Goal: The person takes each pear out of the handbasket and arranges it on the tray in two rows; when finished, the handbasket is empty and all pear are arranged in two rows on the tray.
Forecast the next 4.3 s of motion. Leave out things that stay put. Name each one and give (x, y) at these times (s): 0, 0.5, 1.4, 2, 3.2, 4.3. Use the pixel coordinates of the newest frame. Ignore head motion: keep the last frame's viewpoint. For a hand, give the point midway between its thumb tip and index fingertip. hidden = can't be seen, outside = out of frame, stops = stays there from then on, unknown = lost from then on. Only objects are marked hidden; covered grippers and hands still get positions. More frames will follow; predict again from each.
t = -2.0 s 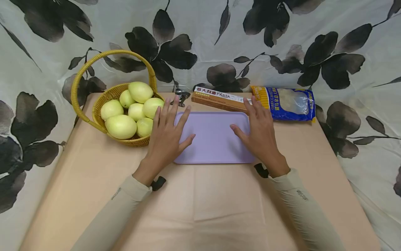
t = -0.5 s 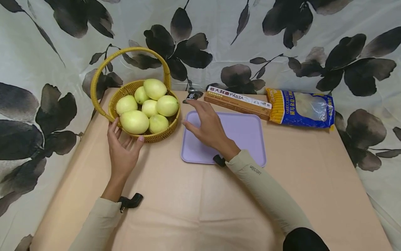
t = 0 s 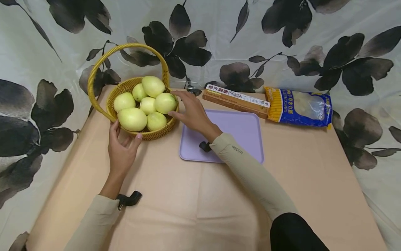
pale green pear: (165, 103) (165, 103) (185, 99) (206, 110) (195, 112) (195, 113)
right hand: (168, 102) (160, 101) (182, 98) (205, 109) (196, 106) (147, 115)

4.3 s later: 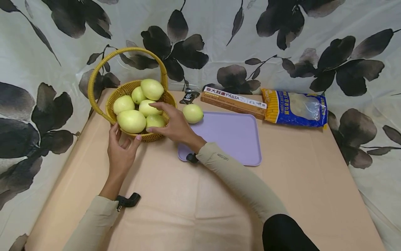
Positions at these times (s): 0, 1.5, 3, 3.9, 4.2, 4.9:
pale green pear: (132, 121) (138, 121) (199, 108) (219, 114) (216, 115) (214, 113)
right hand: (146, 117) (135, 119) (198, 107) (218, 114) (215, 114) (212, 110)

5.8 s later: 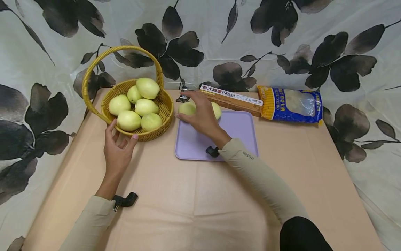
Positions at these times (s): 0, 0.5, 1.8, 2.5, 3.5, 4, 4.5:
pale green pear: (152, 122) (152, 122) (149, 121) (159, 110) (211, 100) (232, 107) (230, 115)
right hand: (176, 103) (154, 112) (144, 118) (154, 104) (211, 93) (232, 100) (230, 108)

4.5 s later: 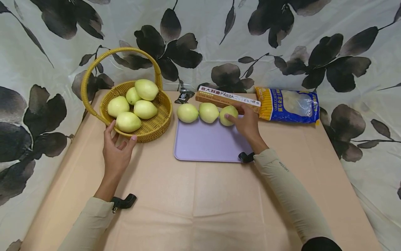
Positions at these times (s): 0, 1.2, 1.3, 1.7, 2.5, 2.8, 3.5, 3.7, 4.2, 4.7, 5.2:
pale green pear: (147, 89) (147, 89) (147, 89) (147, 89) (147, 89) (146, 89) (144, 88) (144, 88) (145, 89) (151, 92) (165, 98)
right hand: (228, 109) (188, 110) (182, 111) (162, 113) (145, 96) (142, 90) (139, 87) (140, 87) (141, 87) (148, 91) (163, 98)

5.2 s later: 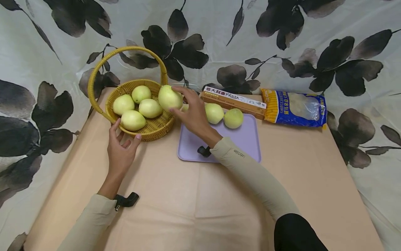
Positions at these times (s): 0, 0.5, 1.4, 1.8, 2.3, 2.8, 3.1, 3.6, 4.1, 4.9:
pale green pear: (170, 98) (198, 103) (251, 106) (252, 115) (250, 118) stops
right hand: (169, 98) (198, 103) (253, 104) (255, 112) (252, 115) (246, 110) (230, 104) (201, 102) (176, 103) (153, 107)

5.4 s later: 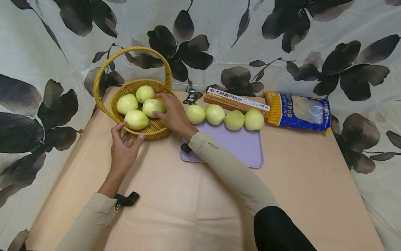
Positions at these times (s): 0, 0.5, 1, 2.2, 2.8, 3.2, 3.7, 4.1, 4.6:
pale green pear: (153, 108) (151, 108) (151, 108) (152, 106) (161, 111) (175, 116) (187, 126) (191, 132) (190, 132)
right hand: (151, 103) (147, 104) (147, 106) (150, 104) (160, 110) (174, 116) (186, 126) (189, 130) (190, 129)

